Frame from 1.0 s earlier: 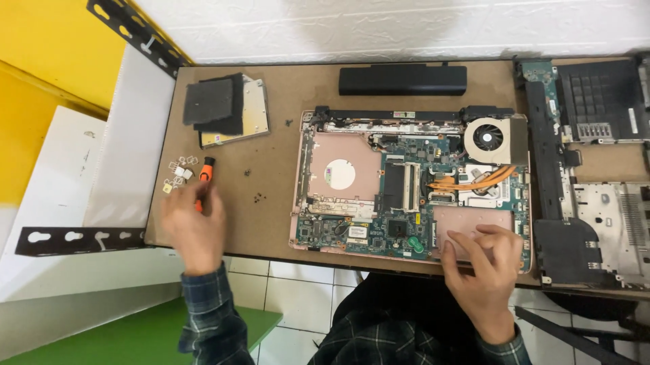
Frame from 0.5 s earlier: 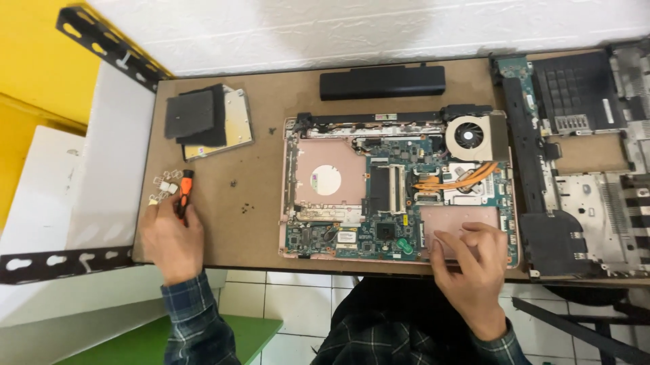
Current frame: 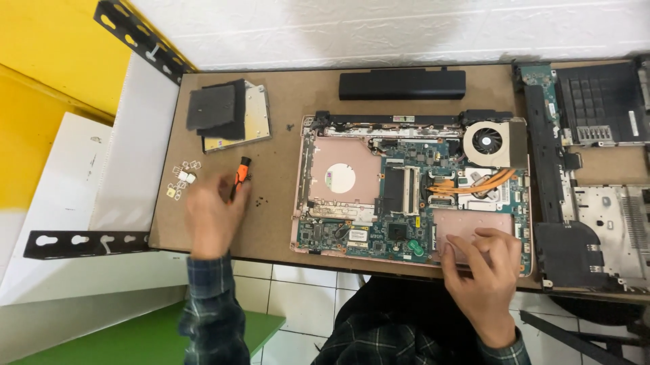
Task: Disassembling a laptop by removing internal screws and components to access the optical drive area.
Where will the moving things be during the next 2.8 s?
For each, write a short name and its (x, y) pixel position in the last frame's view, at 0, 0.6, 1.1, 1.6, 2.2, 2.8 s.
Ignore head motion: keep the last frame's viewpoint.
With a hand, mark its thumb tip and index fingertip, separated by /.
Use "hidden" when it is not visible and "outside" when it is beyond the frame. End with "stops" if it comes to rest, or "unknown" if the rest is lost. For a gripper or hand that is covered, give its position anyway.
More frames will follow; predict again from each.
stack of dark gray pads: (217, 108) (225, 96) (195, 99) (191, 109) (196, 101) (165, 116)
silver optical drive: (245, 119) (245, 119) (245, 119) (246, 107) (245, 108) (240, 106)
left hand: (241, 183)/(227, 178) (219, 111)/(215, 88) (200, 115)/(167, 101) (281, 111)/(235, 106) (273, 125)/(229, 98) (262, 102)/(205, 113)

